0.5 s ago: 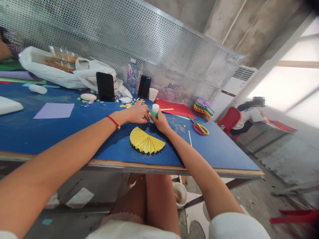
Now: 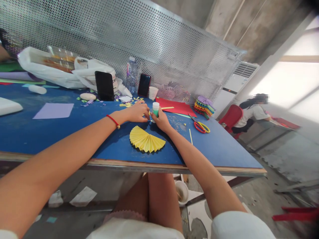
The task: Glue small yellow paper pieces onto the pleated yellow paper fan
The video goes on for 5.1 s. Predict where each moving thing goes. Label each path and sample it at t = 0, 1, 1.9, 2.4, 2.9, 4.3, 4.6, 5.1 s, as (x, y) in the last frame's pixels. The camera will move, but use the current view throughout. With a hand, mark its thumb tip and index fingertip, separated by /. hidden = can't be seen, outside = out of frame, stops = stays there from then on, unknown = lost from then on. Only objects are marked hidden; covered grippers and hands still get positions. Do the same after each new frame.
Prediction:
green and white glue stick: (156, 111) (163, 108) (169, 105) (163, 114) (165, 112) (164, 114) (160, 131) (153, 135)
small yellow paper piece: (150, 114) (144, 115) (146, 114) (154, 121) (156, 122) (154, 130) (145, 137) (141, 139)
left hand: (146, 119)/(147, 122) (149, 120)/(149, 120) (153, 117)/(150, 119) (153, 122)/(151, 123) (152, 123)/(151, 123) (139, 152)/(157, 135) (138, 148)/(155, 136) (134, 144)/(149, 128)
right hand: (150, 113)/(152, 109) (157, 109)/(161, 110) (163, 107)/(168, 107) (156, 121)/(159, 116) (157, 121)/(161, 117) (156, 128)/(161, 123) (149, 133)/(152, 133) (144, 135)/(147, 138)

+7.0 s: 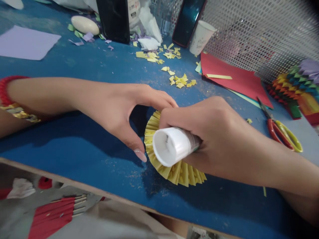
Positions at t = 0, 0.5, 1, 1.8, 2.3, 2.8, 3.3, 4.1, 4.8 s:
pleated yellow paper fan: (167, 163) (171, 150) (171, 147) (169, 144) (182, 135) (188, 105) (211, 88) (196, 103) (191, 116)
green and white glue stick: (177, 144) (231, 152) (215, 188) (190, 149) (265, 137) (300, 196) (276, 123) (231, 121) (289, 110)
left hand: (147, 151)/(180, 132) (159, 168)/(190, 118) (153, 141)/(192, 101) (167, 162)/(162, 133) (175, 126)/(169, 124) (186, 93)/(177, 95) (228, 90)/(210, 91) (204, 118)/(188, 104) (192, 135)/(184, 112)
right hand: (181, 141)/(174, 146) (195, 145)/(188, 154) (197, 158)/(188, 170) (174, 137)/(175, 137) (212, 125)/(220, 120) (250, 210)/(249, 186) (235, 123)/(240, 88) (213, 122)/(211, 107) (264, 98)/(261, 93)

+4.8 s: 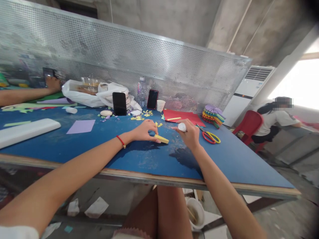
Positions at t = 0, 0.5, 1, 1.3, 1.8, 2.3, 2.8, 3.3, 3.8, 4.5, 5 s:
pleated yellow paper fan: (161, 139) (159, 146) stops
green and white glue stick: (182, 127) (189, 123) (182, 118) (181, 119) (180, 116) (182, 119) stops
smartphone in red case: (153, 100) (153, 100) (153, 100) (153, 97) (151, 93) (163, 119) (173, 138) (166, 136) stops
left hand: (160, 143)/(157, 137) (158, 123)/(159, 126) (151, 100)/(148, 98) (157, 102)/(152, 91) (153, 103)/(147, 84) (168, 126)/(157, 99) (179, 158)/(167, 117) (176, 145)/(157, 111) (172, 135)/(161, 111) (166, 126)/(163, 112) (168, 133)/(164, 111)
right hand: (174, 126)/(176, 125) (172, 129)/(171, 124) (170, 126)/(168, 121) (176, 126)/(167, 121) (171, 125)/(163, 121) (162, 119)/(168, 99) (173, 142)/(172, 116) (171, 130)/(166, 122) (180, 123)/(167, 121) (170, 130)/(169, 119) (162, 144)/(172, 118)

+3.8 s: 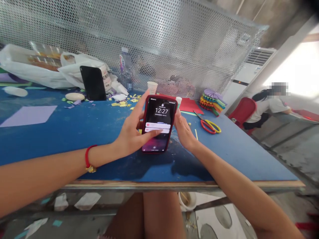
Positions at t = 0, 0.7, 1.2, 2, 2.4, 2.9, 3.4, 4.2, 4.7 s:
left hand: (164, 129)/(148, 91) (155, 115)/(151, 93) (159, 126)/(152, 92) (159, 129)/(153, 92) (154, 121)/(155, 93) (157, 135)/(153, 91) (154, 124)/(154, 91) (150, 117)/(156, 92) (151, 116)/(155, 92)
right hand: (176, 109)/(157, 108) (161, 121)/(161, 105) (150, 142)/(164, 103) (150, 145)/(165, 103) (155, 126)/(164, 106) (159, 134)/(159, 107) (153, 132)/(161, 105) (157, 147)/(159, 105) (156, 146)/(158, 105)

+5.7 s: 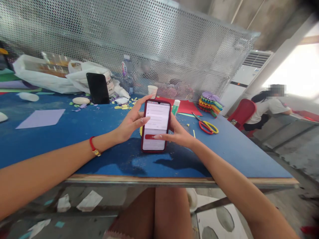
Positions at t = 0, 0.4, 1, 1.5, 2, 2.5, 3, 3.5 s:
left hand: (149, 117)/(153, 95) (150, 120)/(153, 96) (145, 117)/(152, 94) (145, 117)/(153, 94) (149, 117)/(153, 96) (151, 127)/(154, 99) (153, 130)/(154, 101) (150, 126)/(151, 100)
right hand: (155, 138)/(157, 107) (163, 117)/(155, 112) (161, 126)/(152, 115) (160, 139)/(155, 117) (163, 138)/(154, 116) (162, 138)/(155, 118) (161, 137)/(157, 110) (160, 137)/(156, 110)

